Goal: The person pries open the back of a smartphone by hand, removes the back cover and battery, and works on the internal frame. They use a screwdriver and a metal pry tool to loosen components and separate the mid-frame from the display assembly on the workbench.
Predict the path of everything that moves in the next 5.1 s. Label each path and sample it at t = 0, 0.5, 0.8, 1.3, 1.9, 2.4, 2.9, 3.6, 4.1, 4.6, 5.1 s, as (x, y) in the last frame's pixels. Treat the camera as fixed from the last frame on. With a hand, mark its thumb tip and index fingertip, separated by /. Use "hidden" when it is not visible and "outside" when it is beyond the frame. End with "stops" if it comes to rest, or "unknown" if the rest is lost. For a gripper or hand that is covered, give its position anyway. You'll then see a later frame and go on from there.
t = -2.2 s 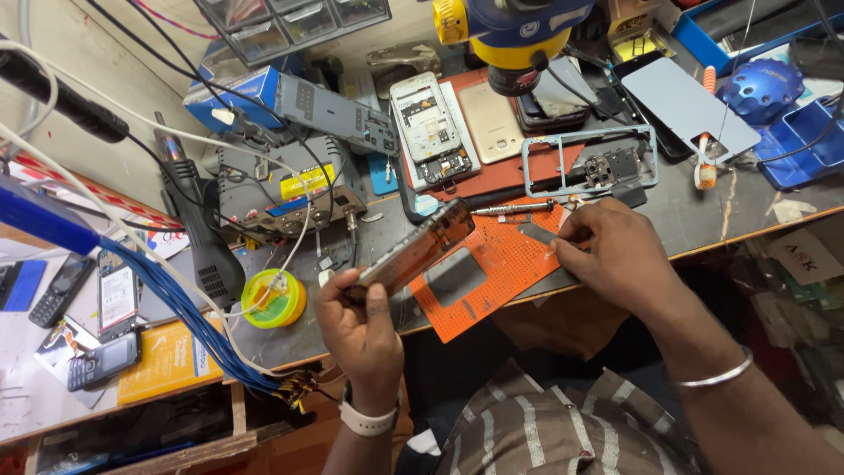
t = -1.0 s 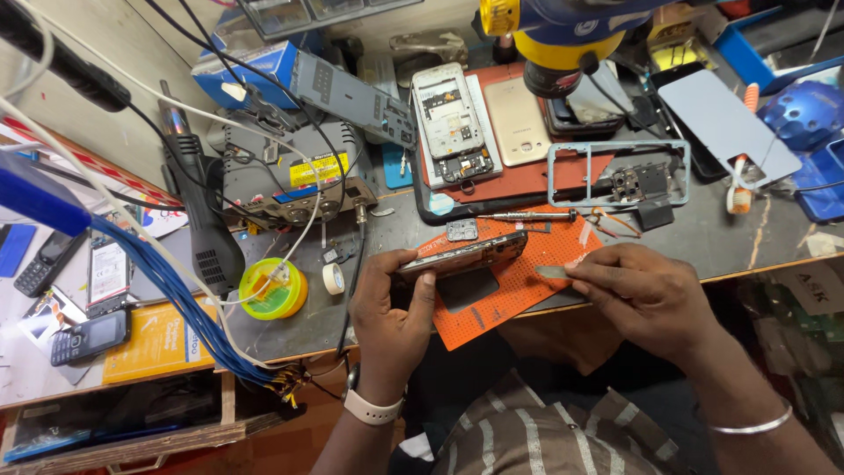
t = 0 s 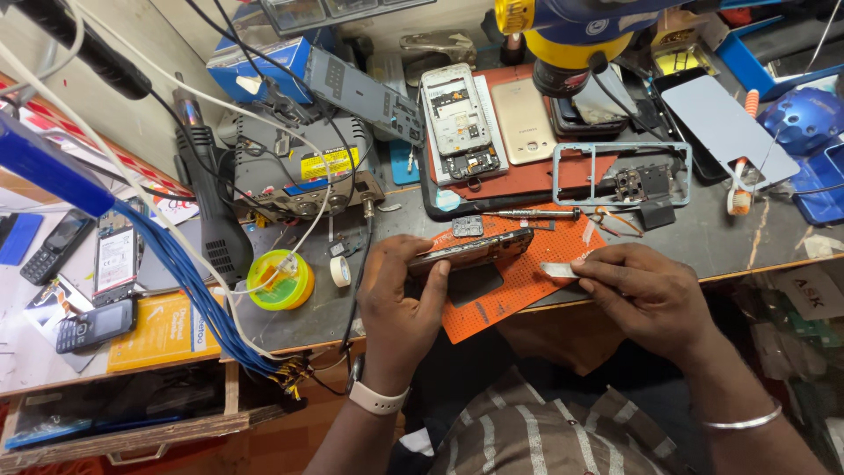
flat metal pry blade: (568, 270) (606, 243) (599, 231) (538, 249) (503, 274) (503, 274) (504, 274) (505, 273) (507, 273) (505, 274) (500, 274)
left hand: (443, 261)/(429, 244) (466, 248)/(447, 227) (469, 248)/(448, 226) (466, 251)/(445, 232) (465, 268)/(446, 258) (467, 268)/(449, 261) (468, 270)/(452, 266) (458, 277)/(467, 255) (454, 280)/(470, 256) (462, 270)/(459, 250) (465, 271)/(460, 255)
right hand: (587, 285)/(580, 263) (613, 257)/(602, 241) (622, 236)/(608, 225) (560, 263)/(554, 245) (514, 290)/(513, 269) (515, 294)/(512, 271) (518, 292)/(512, 273) (517, 294)/(511, 272) (520, 293)/(514, 273) (520, 293)/(513, 272) (511, 296)/(507, 274)

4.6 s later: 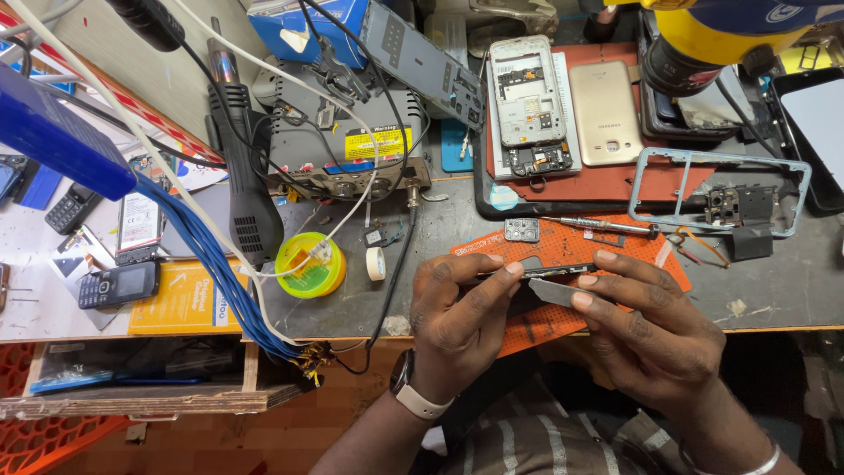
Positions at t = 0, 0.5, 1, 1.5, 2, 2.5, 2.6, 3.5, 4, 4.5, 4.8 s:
flat metal pry blade: (566, 296) (560, 295) (563, 295) (565, 297) (561, 300) (562, 299) (561, 299) (565, 294) (577, 270) (569, 273) (566, 272)
left hand: (516, 284)/(519, 265) (519, 285)/(519, 269) (520, 284)/(516, 271) (522, 291)/(519, 277) (525, 295)/(521, 283) (528, 295)/(524, 282) (528, 296)/(524, 284) (525, 291)/(518, 279) (525, 293)/(514, 273) (523, 289)/(513, 282) (519, 287)/(510, 281)
right hand: (579, 319)/(578, 297) (568, 321)/(570, 298) (576, 320)/(576, 297) (598, 317)/(583, 291) (592, 321)/(573, 294) (589, 320)/(572, 296) (588, 319)/(571, 296) (594, 307)/(585, 287) (607, 281)/(591, 255) (593, 279)/(576, 256) (589, 280)/(573, 257)

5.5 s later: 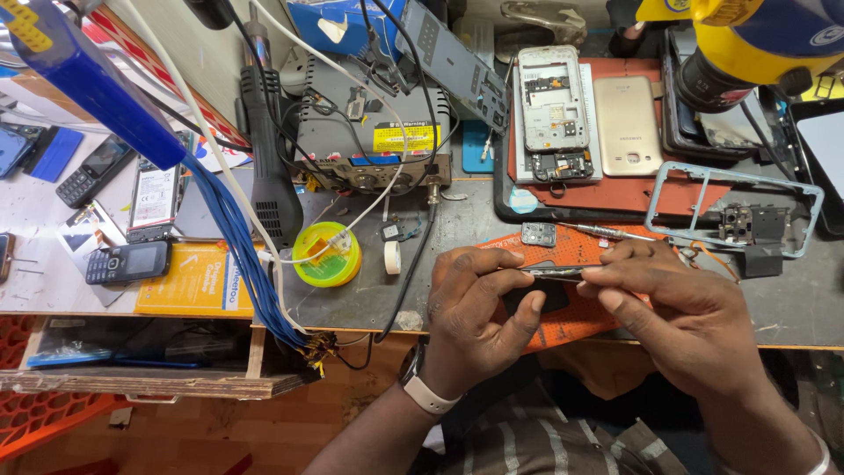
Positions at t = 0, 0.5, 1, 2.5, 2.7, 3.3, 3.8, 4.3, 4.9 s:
opened smartphone with exposed battery: (535, 273) (537, 272) (537, 272) (542, 274) (553, 273) (560, 293) (566, 297) stops
flat metal pry blade: (572, 278) (571, 293) (571, 301) (581, 301) (597, 302) (596, 328) stops
left hand: (541, 296)/(525, 280) (536, 291)/(528, 282) (535, 290)/(528, 282) (540, 288)/(532, 275) (534, 285)/(529, 250) (544, 311)/(538, 288) (549, 316)/(547, 289) (552, 315)/(551, 294) (554, 315)/(554, 296)
right hand: (609, 301)/(594, 277) (605, 314)/(588, 290) (604, 324)/(591, 300) (612, 321)/(606, 299) (623, 323)/(621, 303) (611, 349)/(615, 329) (603, 361)/(612, 343) (601, 358)/(608, 342) (599, 356)/(605, 339)

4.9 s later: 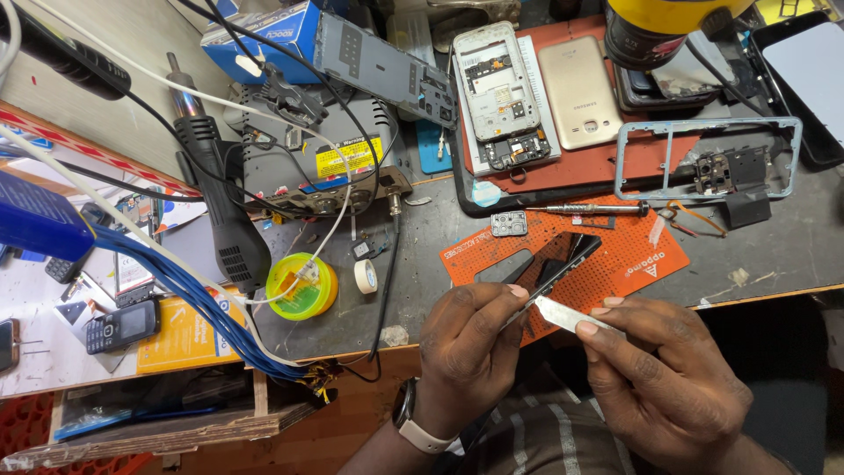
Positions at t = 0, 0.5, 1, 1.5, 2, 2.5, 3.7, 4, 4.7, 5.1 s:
opened smartphone with exposed battery: (541, 288) (541, 287) (539, 282) (502, 272) (515, 337) (525, 343) (582, 376) (585, 380) (582, 371) (580, 371)
flat metal pry blade: (575, 321) (573, 320) (576, 322) (611, 319) (627, 337) (645, 322) (630, 342) (632, 348) (644, 360) (644, 364)
left hand: (530, 310)/(524, 292) (529, 310)/(526, 295) (523, 309)/(510, 281) (479, 300)/(480, 294) (441, 312)/(542, 297) (476, 315)/(545, 306) (583, 417)/(585, 315) (596, 421)/(564, 291) (598, 408)/(541, 287) (595, 416)/(539, 289)
right hand: (582, 343)/(584, 325) (582, 342)/(583, 323) (591, 346)/(593, 324) (638, 344)/(643, 322) (665, 359)/(654, 331) (648, 330)/(649, 284) (630, 368)/(609, 337) (631, 387)/(616, 336) (627, 374)/(616, 359) (629, 379)/(622, 367)

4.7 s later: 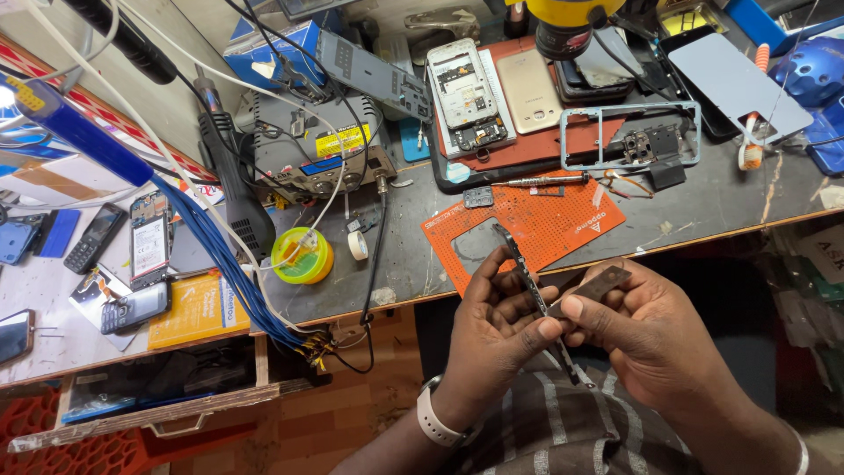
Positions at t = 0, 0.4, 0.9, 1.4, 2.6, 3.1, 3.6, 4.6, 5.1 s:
opened smartphone with exposed battery: (541, 306) (539, 304) (536, 304) (536, 309) (542, 317) (527, 239) (533, 215) (515, 245) (521, 244)
flat metal pry blade: (589, 292) (589, 295) (593, 297) (595, 313) (649, 303) hidden hidden (604, 212) (604, 219)
left hand: (551, 325)/(507, 247) (547, 328)/(505, 248) (548, 327)/(505, 247) (545, 336)/(514, 252) (545, 333)/(543, 265) (516, 229)/(512, 187) (528, 201)/(521, 178) (514, 243)/(512, 202) (523, 241)/(517, 204)
right hand: (576, 303)/(569, 296) (578, 307)/(574, 302) (578, 311)/(574, 306) (576, 330)/(575, 316) (645, 305)/(643, 299) (604, 267)/(604, 267) (587, 237)/(586, 236) (611, 215)/(605, 208) (615, 222)/(599, 213)

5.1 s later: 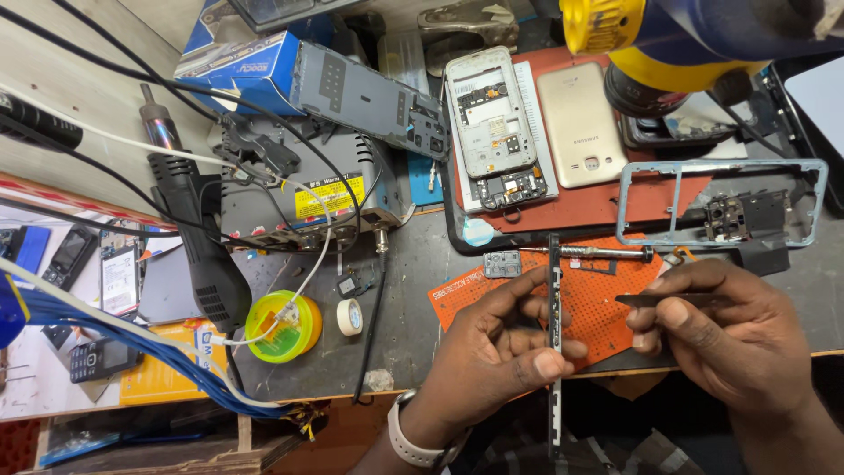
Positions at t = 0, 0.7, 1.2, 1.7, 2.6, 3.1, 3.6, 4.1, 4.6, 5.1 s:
opened smartphone with exposed battery: (555, 340) (547, 332) (540, 323) (533, 312) (537, 311) (541, 331) (537, 325) (543, 329) (546, 330) (551, 332)
flat metal pry blade: (665, 301) (713, 281) (772, 294) stops
curved metal tweezers: hidden hidden hidden hidden hidden (732, 380) (696, 364) (696, 365) (696, 368) (695, 379)
left hand: (559, 353)/(552, 272) (547, 333)/(544, 265) (536, 320)/(547, 268) (528, 301)/(546, 274) (524, 295)/(552, 272) (542, 385)/(551, 287) (534, 378)/(548, 283) (544, 380)/(545, 283) (552, 377)/(533, 281) (557, 381)/(534, 275)
right hand: (679, 307)/(658, 289) (717, 296)/(723, 280) (764, 296)/(775, 280) (826, 299)/outside outside (671, 375)/(677, 356) (637, 360)/(630, 346) (643, 364)/(642, 345) (636, 362)/(631, 353) (626, 373)/(626, 363)

